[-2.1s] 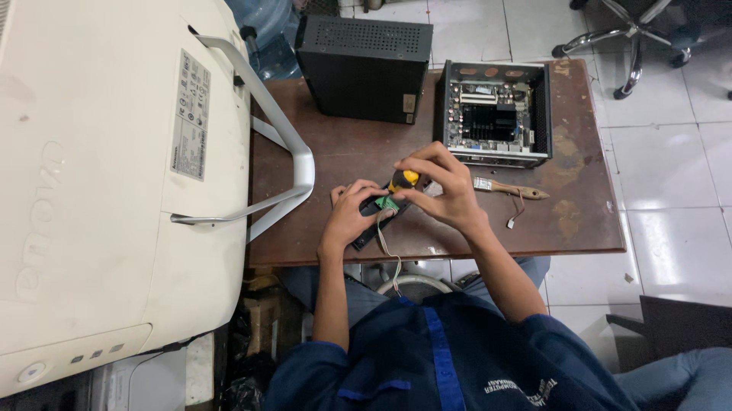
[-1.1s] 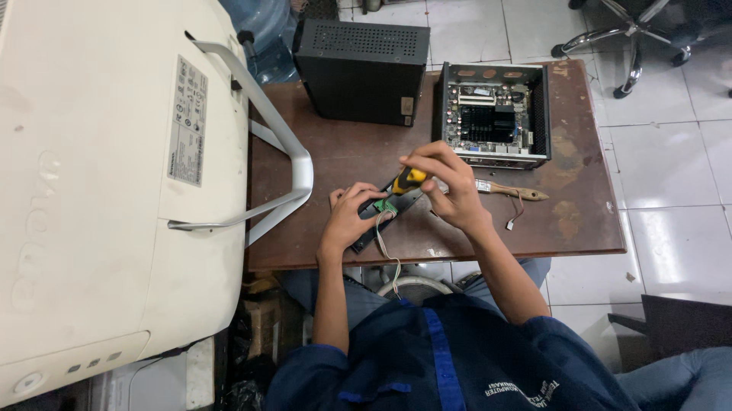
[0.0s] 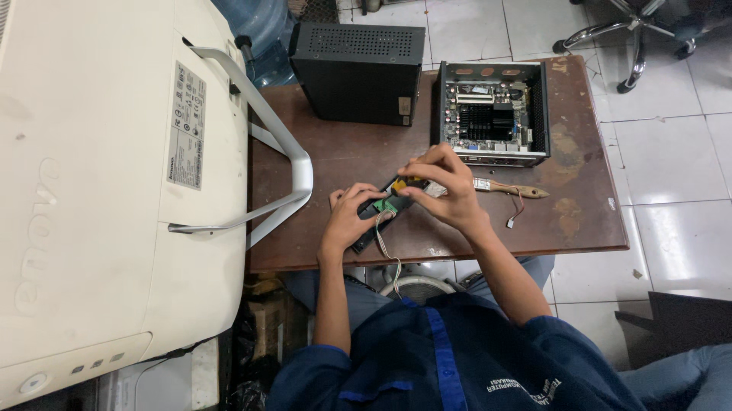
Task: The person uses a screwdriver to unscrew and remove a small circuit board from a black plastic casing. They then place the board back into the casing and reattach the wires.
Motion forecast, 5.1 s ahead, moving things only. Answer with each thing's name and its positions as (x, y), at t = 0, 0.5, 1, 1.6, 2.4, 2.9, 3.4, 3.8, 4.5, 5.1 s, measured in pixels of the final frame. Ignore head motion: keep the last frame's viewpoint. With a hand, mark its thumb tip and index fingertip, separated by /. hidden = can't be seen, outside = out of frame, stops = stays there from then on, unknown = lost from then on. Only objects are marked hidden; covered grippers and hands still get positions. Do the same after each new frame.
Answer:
yellow and black screwdriver: (403, 184) (403, 188) (403, 188) (410, 186) (489, 196) (542, 201) (529, 199) (498, 196) (490, 206) (406, 205)
black plastic casing: (385, 213) (386, 213) (386, 213) (387, 211) (389, 207) (391, 206) (391, 205) (391, 206) (390, 208) (382, 233)
green circuit board with white wires: (385, 208) (386, 208) (386, 208) (385, 208) (385, 207) (386, 207) (387, 206) (387, 207) (386, 209) (398, 225)
right hand: (401, 191)/(402, 172) (419, 191)/(401, 178) (420, 183)/(398, 172) (408, 193)/(410, 172) (476, 196)/(524, 163) (530, 212)/(540, 183) (514, 203)/(527, 188) (489, 204)/(496, 188) (474, 219)/(470, 195) (398, 222)/(392, 204)

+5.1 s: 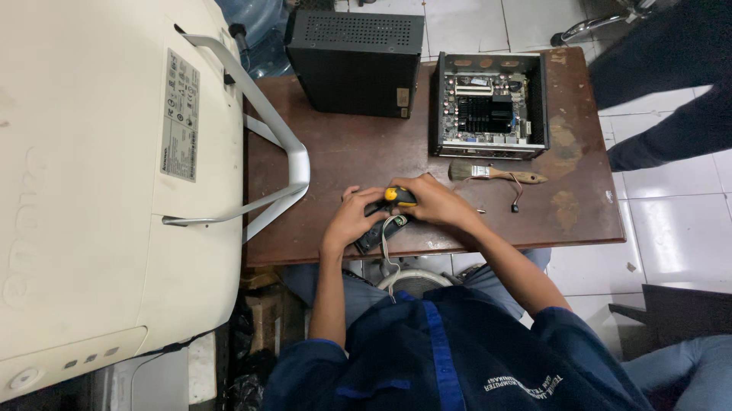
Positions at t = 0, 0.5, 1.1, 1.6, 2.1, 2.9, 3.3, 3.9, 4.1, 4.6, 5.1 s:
yellow and black screwdriver: (404, 198) (392, 204) (388, 200) (384, 209) (385, 208) (388, 207) (384, 205) (390, 202) stops
left hand: (390, 215)/(393, 199) (373, 202)/(389, 197) (371, 207)/(383, 190) (370, 211)/(386, 197) (369, 207)/(386, 193) (371, 206)/(387, 194) (369, 210)/(386, 194) (371, 206)/(382, 196) stops
right hand: (396, 215)/(390, 197) (390, 218)/(381, 200) (387, 213)/(379, 197) (401, 214)/(375, 199) (394, 220)/(376, 200) (396, 218)/(383, 202) (392, 220)/(377, 201) (387, 217)/(370, 196) stops

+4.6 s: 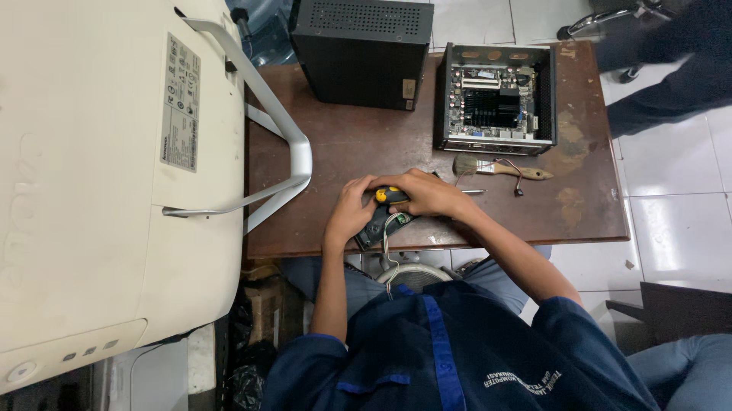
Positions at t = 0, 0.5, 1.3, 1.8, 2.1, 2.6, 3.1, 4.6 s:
yellow and black screwdriver: (395, 195) (394, 198) (389, 194) (394, 189) (394, 187) (395, 188) (436, 175) (439, 170)
black plastic casing: (384, 220) (384, 221) (385, 221) (387, 220) (388, 219) (388, 220) (395, 209) (394, 211)
right hand: (389, 213)/(370, 190) (393, 214)/(374, 192) (388, 211)/(371, 184) (387, 208)/(376, 182) (386, 208)/(379, 182) (387, 209)/(382, 181) (415, 191)/(414, 163) (441, 181)/(445, 146)

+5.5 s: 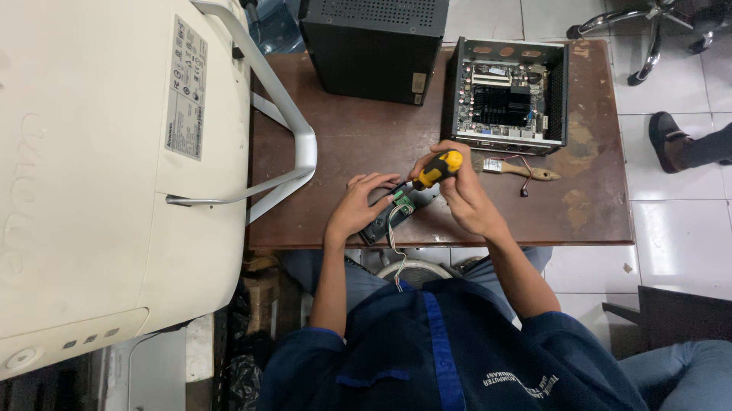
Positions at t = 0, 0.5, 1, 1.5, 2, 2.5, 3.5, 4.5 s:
yellow and black screwdriver: (432, 172) (409, 183) (411, 179) (412, 175) (408, 178) (410, 179) (414, 177) (417, 173)
left hand: (392, 199)/(401, 176) (392, 200)/(401, 176) (393, 201)/(402, 177) (394, 200)/(402, 177) (394, 200)/(400, 176) (394, 200)/(402, 176) (402, 205)/(400, 185) (400, 200)/(403, 192)
right hand: (442, 183)/(431, 149) (420, 192)/(397, 169) (414, 186)/(410, 169) (413, 177)/(410, 158) (409, 180)/(403, 166) (417, 175)/(406, 165) (426, 170)/(402, 153) (428, 166)/(404, 159)

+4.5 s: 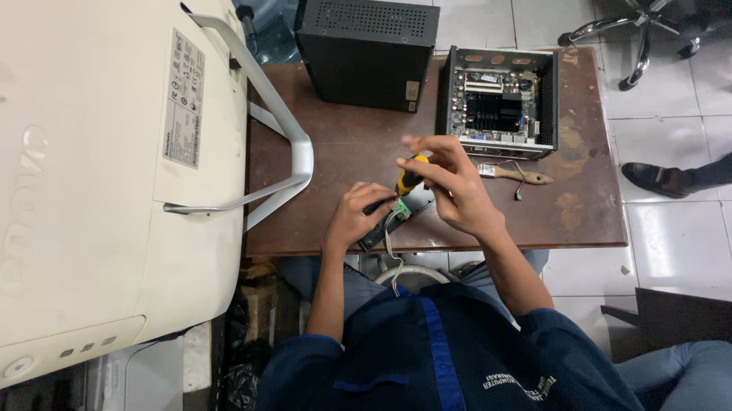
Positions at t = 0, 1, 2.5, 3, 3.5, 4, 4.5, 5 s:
yellow and black screwdriver: (409, 178) (407, 180) (400, 197) (402, 195) (407, 195) (410, 188) (496, 198) (508, 206)
left hand: (395, 204)/(398, 197) (394, 203)/(401, 199) (393, 200)/(401, 201) (393, 203)/(401, 202) (393, 202)/(401, 201) (394, 203)/(400, 200) (398, 211)/(408, 206) (405, 213)/(409, 208)
right hand: (420, 171)/(397, 164) (412, 186)/(395, 168) (407, 194)/(391, 189) (406, 195)/(395, 189) (415, 194)/(400, 184) (416, 190)/(407, 174) (535, 207)/(533, 185) (561, 205)/(555, 191)

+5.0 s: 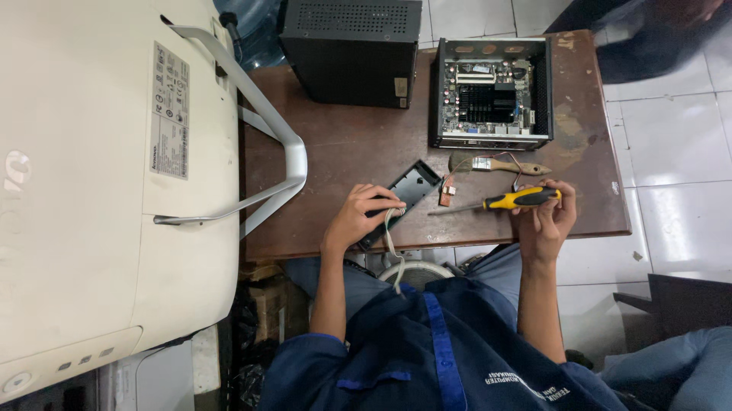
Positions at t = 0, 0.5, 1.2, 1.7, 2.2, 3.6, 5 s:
yellow and black screwdriver: (503, 201) (499, 201) (522, 199) (526, 196) (526, 194) (514, 189) (489, 186)
black plastic casing: (399, 202) (398, 198) (395, 194) (388, 190) (388, 190) (395, 194) (400, 200)
green circuit board with white wires: (396, 212) (401, 204) (405, 197) (402, 194) stops
orange circuit board with red wires: (446, 192) (446, 192) (446, 192) (446, 192) (445, 177) (384, 221) (389, 228)
left hand: (399, 213)/(402, 207) (399, 206)/(402, 198) (386, 204)/(403, 195) (436, 199)/(436, 169) (441, 180)/(444, 173) (384, 213)/(384, 208) (388, 223)/(389, 213)
right hand: (557, 198)/(551, 184) (545, 195)/(532, 182) (588, 201)/(570, 188) (592, 200)/(576, 186) (591, 200)/(577, 185) (570, 191)/(564, 184) (504, 189)/(517, 185)

